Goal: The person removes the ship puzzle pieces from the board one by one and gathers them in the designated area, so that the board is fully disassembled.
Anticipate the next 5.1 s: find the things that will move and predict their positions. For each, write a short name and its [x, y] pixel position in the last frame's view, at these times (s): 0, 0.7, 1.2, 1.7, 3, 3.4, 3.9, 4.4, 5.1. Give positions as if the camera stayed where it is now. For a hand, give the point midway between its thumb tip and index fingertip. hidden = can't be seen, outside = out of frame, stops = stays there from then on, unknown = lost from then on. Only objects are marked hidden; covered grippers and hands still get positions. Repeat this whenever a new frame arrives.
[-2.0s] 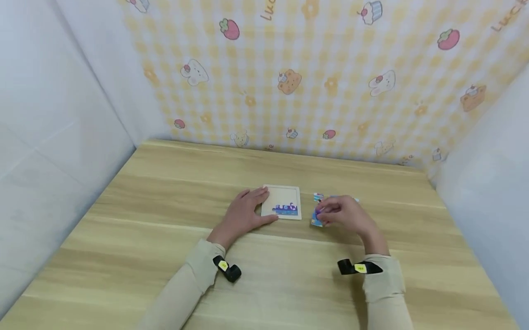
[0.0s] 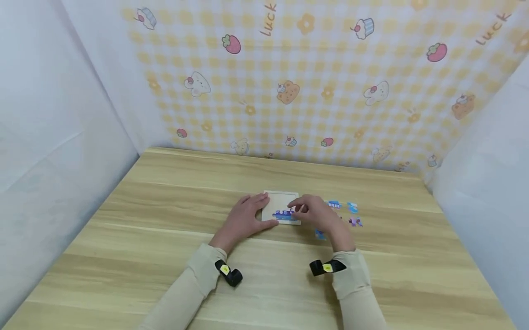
wide ship hull puzzle piece: [282, 215] [280, 213] [281, 213] [280, 214] [340, 236] stops
right hand: [288, 213] [274, 217] [275, 216] [277, 212] [341, 234] [340, 233] [344, 219] [291, 210] [288, 214]

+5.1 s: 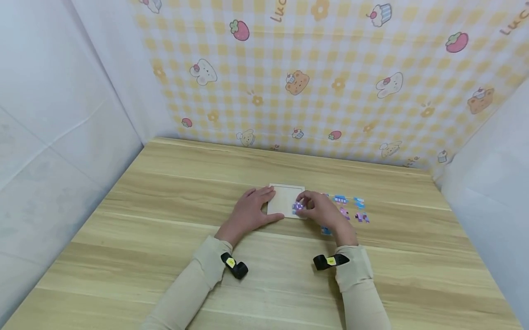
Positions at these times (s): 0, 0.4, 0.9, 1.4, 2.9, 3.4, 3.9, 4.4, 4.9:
purple, white and blue corner puzzle piece: [298, 208] [299, 208] [317, 217] [327, 216] [347, 214] [351, 215] [353, 217] stops
right hand: [294, 208] [297, 204] [314, 211] [326, 212] [347, 210] [352, 211] [355, 212] stops

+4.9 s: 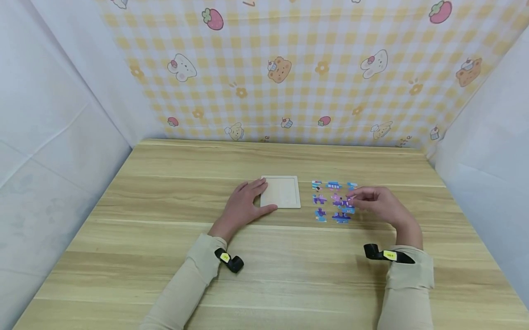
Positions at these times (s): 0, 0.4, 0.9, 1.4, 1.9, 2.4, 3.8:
purple, white and blue corner puzzle piece: [348, 205] [349, 207] [351, 207] [356, 209] [360, 218] stops
right hand: [348, 200] [349, 200] [351, 201] [355, 203] [359, 211] stops

